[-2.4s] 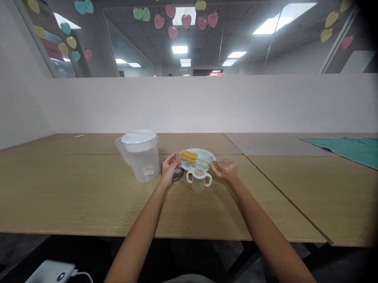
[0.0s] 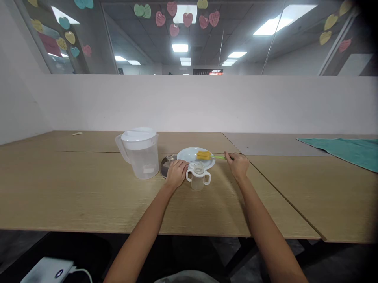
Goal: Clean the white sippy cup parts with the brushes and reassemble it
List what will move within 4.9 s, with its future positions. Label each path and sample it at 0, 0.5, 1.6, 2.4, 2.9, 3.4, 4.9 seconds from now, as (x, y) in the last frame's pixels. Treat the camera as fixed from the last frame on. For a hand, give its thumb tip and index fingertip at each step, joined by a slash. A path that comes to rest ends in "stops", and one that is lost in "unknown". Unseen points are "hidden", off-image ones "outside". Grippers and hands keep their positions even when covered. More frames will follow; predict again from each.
yellow sponge brush with green handle: (212, 157) (214, 157) (217, 150) (214, 150) (208, 161) (201, 165) (204, 158)
white screw collar ring: (192, 165) (192, 165) (192, 165) (192, 165) (192, 165) (187, 165) (180, 161)
left hand: (187, 167)/(191, 165) (202, 163)/(199, 163) (175, 158)/(175, 160) (174, 170)/(174, 163) (177, 165)/(180, 160) (187, 165)/(188, 161) (183, 164)/(181, 157)
right hand: (226, 152)/(228, 158) (231, 153)/(229, 158) (229, 155)/(228, 161) (228, 154)/(227, 162) (220, 156)/(223, 162) (214, 158)/(216, 165) (223, 154)/(226, 165)

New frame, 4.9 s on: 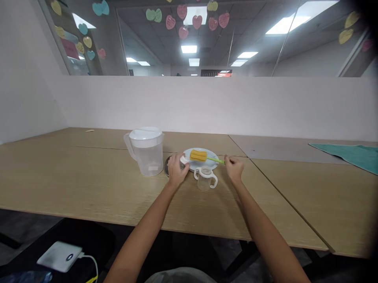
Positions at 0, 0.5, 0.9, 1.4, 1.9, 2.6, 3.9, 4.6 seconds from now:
yellow sponge brush with green handle: (208, 159) (213, 155) (209, 158) (211, 155) (216, 151) (213, 154) (205, 162) (203, 169)
clear sippy cup with white handles: (205, 179) (205, 179) (205, 179) (205, 179) (205, 178) (193, 165) (183, 162) (191, 168)
white screw collar ring: (184, 160) (180, 163) (180, 165) stops
left hand: (186, 163)/(185, 157) (182, 165)/(179, 164) (181, 166)/(179, 161) (184, 163)/(183, 156) (209, 186)/(200, 161) (195, 165)/(185, 154) (189, 166)/(190, 158) (192, 170)/(197, 166)
right hand: (227, 156)/(230, 166) (234, 155)/(235, 166) (231, 156)/(231, 166) (232, 155)/(233, 166) (235, 154)/(236, 165) (232, 153)/(235, 164) (224, 160)/(229, 172) (216, 163)/(222, 173)

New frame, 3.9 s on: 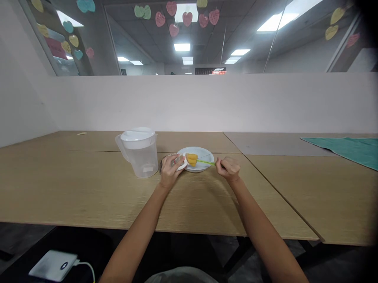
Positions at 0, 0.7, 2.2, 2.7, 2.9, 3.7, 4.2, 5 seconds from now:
yellow sponge brush with green handle: (200, 161) (198, 168) (213, 169) (211, 175) stops
clear sippy cup with white handles: (177, 163) (186, 168) (192, 172) (190, 175) (192, 178) stops
clear straw with white weight: (166, 169) (166, 169) (166, 169) (166, 169) (166, 168) (167, 163) (170, 147) (185, 160)
thin wire straw brush: hidden hidden (199, 158) (199, 158) (199, 158) (199, 158) (200, 156) (191, 150)
left hand: (184, 166)/(184, 158) (187, 170)/(192, 165) (196, 175)/(191, 168) (192, 178)/(190, 166) (176, 163)/(177, 159) (177, 164)/(172, 169) (172, 156)/(173, 151) (185, 159)/(189, 156)
right hand: (218, 159)/(223, 170) (211, 162)/(216, 171) (214, 165)/(216, 170) (210, 168)/(213, 173) (212, 169)/(214, 176) (216, 159)/(214, 161) (213, 151)/(214, 153) (192, 147)/(189, 142)

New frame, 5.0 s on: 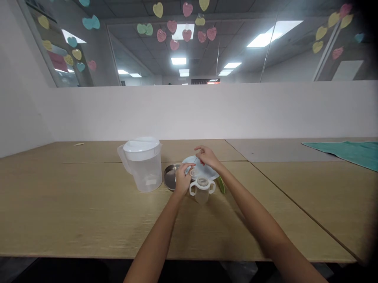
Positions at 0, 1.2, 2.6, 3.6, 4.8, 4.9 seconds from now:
thin wire straw brush: (199, 160) (209, 153) (205, 158) stops
left hand: (192, 169)/(196, 166) (194, 174)/(197, 177) stops
right hand: (198, 155)/(195, 151) (204, 137)/(207, 157) (197, 144)/(203, 161) stops

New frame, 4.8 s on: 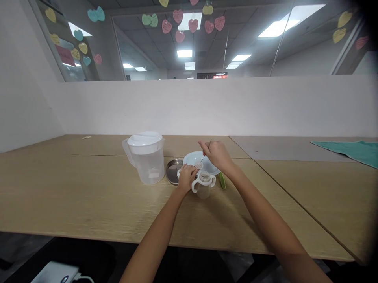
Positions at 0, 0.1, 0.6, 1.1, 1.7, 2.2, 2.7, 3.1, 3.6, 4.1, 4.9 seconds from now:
thin wire straw brush: (204, 155) (204, 155) hidden hidden hidden hidden hidden hidden hidden hidden (206, 142)
right hand: (198, 142)/(204, 156) (199, 141)/(205, 156) (191, 152)/(198, 161) (192, 151)/(196, 163) (189, 159)/(195, 168) (192, 157)/(194, 160) (189, 156)/(197, 167) (190, 161)/(198, 167) (189, 161)/(196, 163) (191, 157)/(198, 162) (219, 130)/(225, 144)

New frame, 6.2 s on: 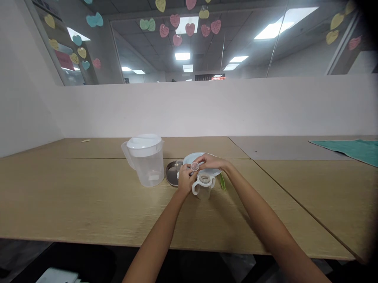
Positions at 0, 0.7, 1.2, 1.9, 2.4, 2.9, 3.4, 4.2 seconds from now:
white screw collar ring: (178, 175) (180, 171) (181, 168) (185, 167) (191, 168) (195, 166) (190, 164) (200, 160)
clear straw with white weight: (195, 167) (203, 168) (206, 151) (203, 169) (204, 183) stops
left hand: (198, 170)/(199, 170) (181, 174)/(184, 167) (176, 164)/(174, 159) (180, 164)/(183, 160) (187, 169)/(189, 165) (189, 168)/(188, 165) (180, 160)/(184, 164) (192, 164)/(190, 166)
right hand: (197, 171)/(193, 169) (205, 173)/(203, 174) (203, 146)/(202, 147) (200, 172)/(198, 165) (200, 178)/(197, 166) (195, 172)/(187, 166) (190, 171)/(183, 165) (201, 168)/(191, 159)

